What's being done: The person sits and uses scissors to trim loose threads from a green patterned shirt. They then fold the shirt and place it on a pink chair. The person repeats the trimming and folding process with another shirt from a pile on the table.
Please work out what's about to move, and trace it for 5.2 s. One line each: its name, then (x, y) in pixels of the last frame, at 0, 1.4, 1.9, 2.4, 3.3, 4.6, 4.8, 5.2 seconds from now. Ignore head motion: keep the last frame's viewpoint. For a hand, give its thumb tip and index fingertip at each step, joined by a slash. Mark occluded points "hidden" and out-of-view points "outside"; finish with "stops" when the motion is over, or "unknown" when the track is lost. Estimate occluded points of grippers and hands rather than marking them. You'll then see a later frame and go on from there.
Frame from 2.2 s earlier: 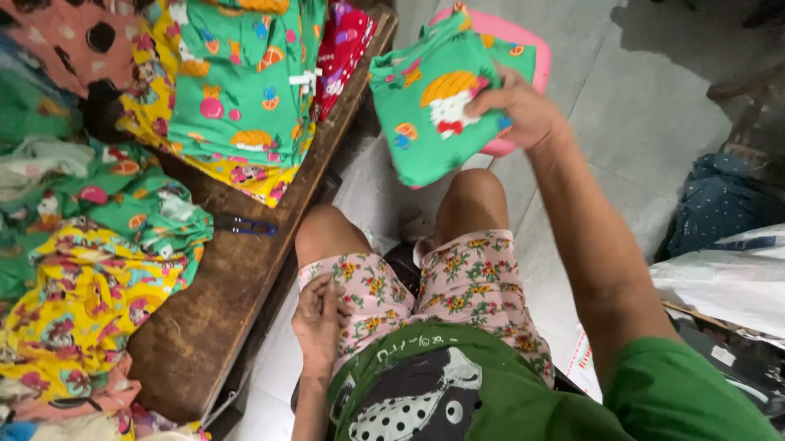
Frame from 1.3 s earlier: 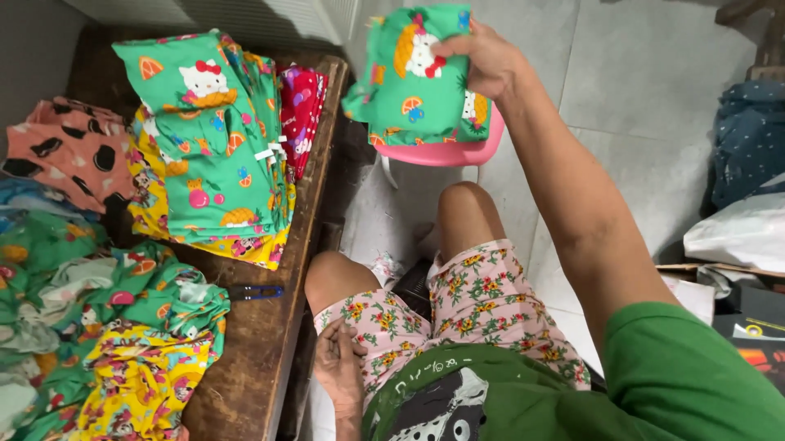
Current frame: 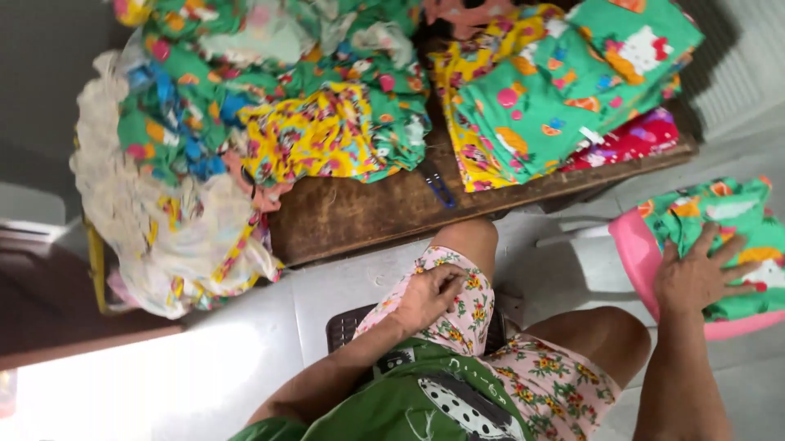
blue thread snips: (437, 186) (425, 235) (463, 299) (482, 287) (491, 294) (514, 289) (511, 290) (506, 299)
crumpled green Hello Kitty shirt: hidden hidden hidden hidden (415, 329) (429, 311) (430, 315) (433, 331)
left hand: (460, 283)/(467, 279) outside unknown
right hand: (671, 241)/(717, 224) (412, 229)/(412, 226) (466, 283)/(474, 280) (443, 309)/(447, 272) (457, 292)/(466, 306) (491, 292)/(490, 299) (485, 294)/(488, 302) (483, 308)/(483, 313)

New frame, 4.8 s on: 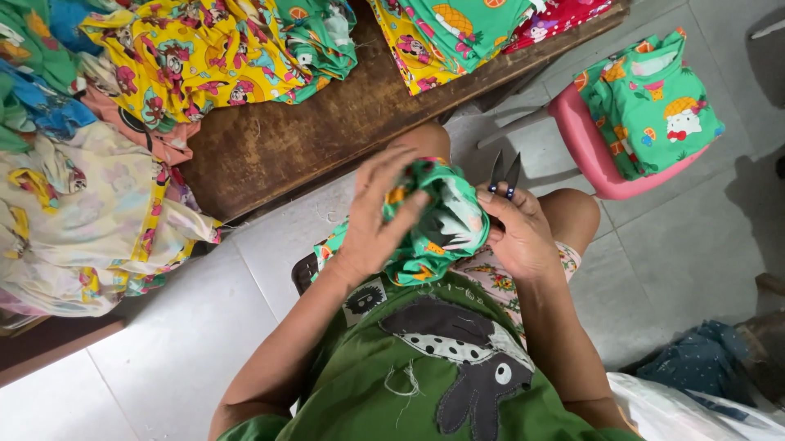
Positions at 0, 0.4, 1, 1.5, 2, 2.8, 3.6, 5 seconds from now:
blue thread snips: (502, 186) (496, 197) (516, 190) (522, 199) (526, 216) (482, 210) (502, 207) (468, 209)
crumpled green Hello Kitty shirt: (423, 227) (427, 243) (424, 238) (433, 236) (447, 237) (447, 235) (451, 231) (438, 229)
left hand: (418, 192)/(415, 150) (439, 210)/(459, 180) (437, 193)/(446, 203) (451, 197)/(460, 198) (485, 219)/(493, 193) (465, 194)/(466, 191) (447, 177)/(444, 177) (429, 189)/(433, 189)
right hand: (477, 193)/(482, 202) (476, 209)/(477, 215) (470, 199)/(480, 169) (480, 196)/(487, 199) (480, 205)/(489, 206) (474, 220)/(482, 211) (477, 220)/(484, 215) (462, 217)/(459, 217)

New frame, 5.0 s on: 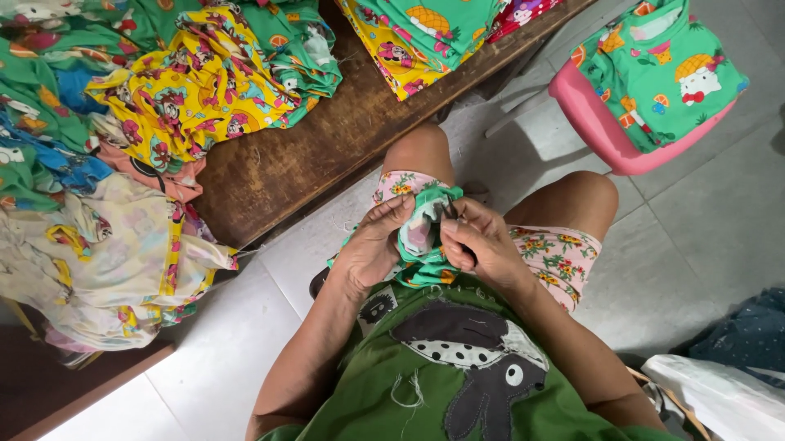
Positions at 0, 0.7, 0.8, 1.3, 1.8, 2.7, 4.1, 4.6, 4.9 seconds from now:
blue thread snips: (449, 216) (446, 218) (454, 211) (455, 227) (478, 208) (545, 190) (526, 245) (526, 227) (533, 181)
crumpled green Hello Kitty shirt: (423, 239) (424, 239) (424, 239) (426, 243) (429, 241) (425, 238) (427, 228) (420, 229) (408, 224)
left hand: (411, 199)/(416, 198) (417, 202)/(424, 202) (416, 201)/(423, 204) (429, 207)/(436, 218) (430, 207)/(438, 211) (403, 194)/(410, 207) (354, 190)/(361, 190) (355, 200)/(351, 190) (352, 203)/(346, 183)
right hand: (443, 225)/(441, 225) (447, 217)/(442, 228) (452, 216)/(446, 223) (450, 240)/(454, 247) (468, 224)/(470, 219) (509, 197)/(517, 191) (536, 227)/(532, 233) (497, 204)/(510, 211) (502, 172)/(523, 176)

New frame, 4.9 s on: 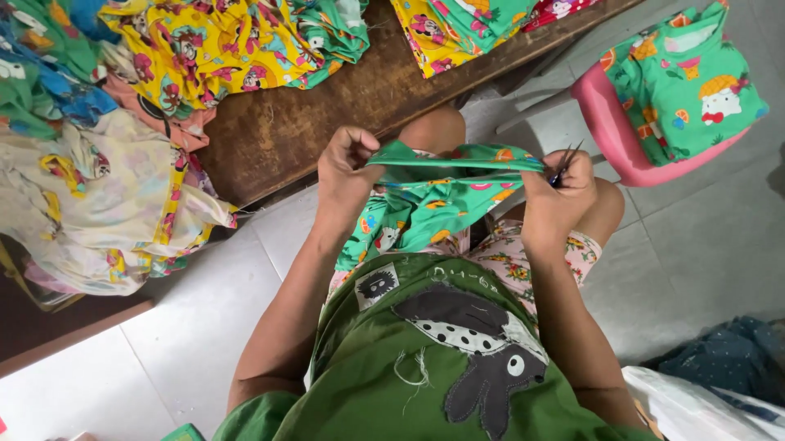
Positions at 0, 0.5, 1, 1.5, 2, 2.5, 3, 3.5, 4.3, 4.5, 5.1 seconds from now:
blue thread snips: (561, 172) (505, 197) (504, 173) (510, 171) (492, 237) (535, 217) (542, 184) (523, 191) (529, 221) (537, 198) (505, 181)
crumpled green Hello Kitty shirt: (429, 198) (419, 200) (432, 192) (426, 191) (430, 202) (443, 200) (447, 196) (450, 204) (454, 179) (441, 198) (450, 208)
left hand: (376, 169)/(374, 146) (417, 166)/(414, 146) (428, 197)/(432, 190) (423, 224)/(434, 215) (461, 226)/(465, 225) (462, 224)/(449, 231) (425, 178)/(442, 155) (465, 236)/(464, 180) (453, 167)/(437, 197) (432, 148)/(438, 154) (456, 216)/(454, 213)
right hand: (530, 158)/(551, 165) (459, 196)/(484, 166) (474, 164)/(481, 175) (482, 172)/(488, 173) (465, 248)/(467, 249) (505, 222)/(504, 222) (504, 173)/(513, 170) (474, 195)/(487, 191) (482, 223)/(493, 218) (498, 215)/(503, 212) (457, 191)/(466, 180)

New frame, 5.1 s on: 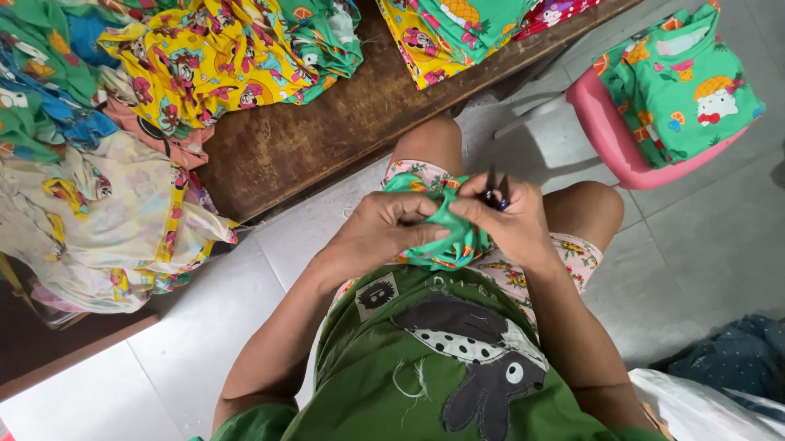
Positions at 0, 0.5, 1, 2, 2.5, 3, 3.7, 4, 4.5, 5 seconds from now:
blue thread snips: (495, 195) (498, 232) (535, 203) (529, 209) (531, 222) (505, 219) (505, 229) (511, 230) (509, 237) (517, 238)
crumpled green Hello Kitty shirt: (442, 223) (442, 222) (456, 219) (454, 221) (454, 222) (457, 220) (462, 218) (464, 218) (465, 218) (477, 220)
left hand: (447, 232)/(445, 229) (444, 224)/(465, 208) (451, 211)/(465, 206) (459, 197)/(465, 192) (470, 205)/(476, 196) (458, 193)/(459, 192) (473, 217)/(483, 215) (475, 215)/(485, 213) (473, 227)/(481, 230) (481, 231)/(488, 235)
right hand: (449, 206)/(457, 195) (461, 203)/(461, 200) (497, 200)/(510, 185) (495, 196)/(493, 198) (493, 206)/(490, 200) (508, 199)/(496, 200) (490, 244)/(489, 238) (491, 245)/(490, 239) (498, 254)/(495, 249) (506, 252)/(503, 254)

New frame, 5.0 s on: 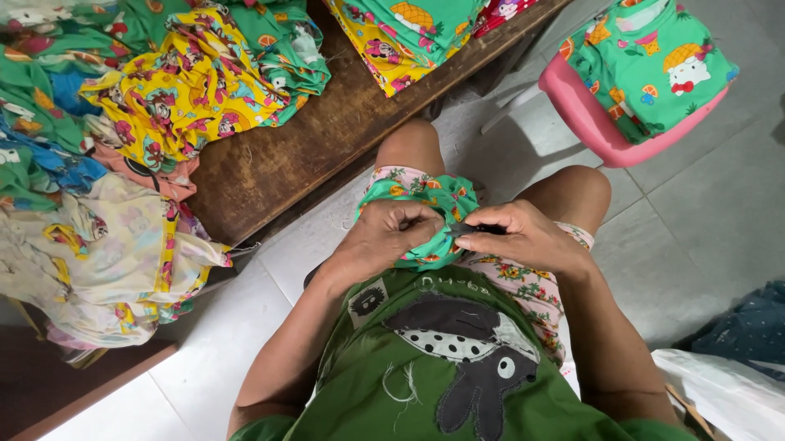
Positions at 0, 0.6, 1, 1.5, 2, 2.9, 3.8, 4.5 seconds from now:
blue thread snips: (476, 229) (517, 230) (520, 193) (481, 197) (486, 194) (502, 202) (453, 221) (445, 216)
crumpled green Hello Kitty shirt: (432, 216) (450, 216) (444, 215) (417, 215) stops
left hand: (436, 227)/(444, 229) (449, 224)/(458, 223) (458, 232)/(466, 217) (445, 237)/(430, 208) (413, 213)/(421, 205) (426, 205)/(433, 206) (418, 195)/(422, 195) (422, 200)/(427, 201)
right hand: (467, 244)/(465, 246) (487, 222)/(486, 207) (485, 198)/(487, 189) (453, 209)/(458, 201) (459, 211)/(456, 209) (456, 198)/(460, 200) (449, 227)/(440, 227) (450, 220)/(448, 239)

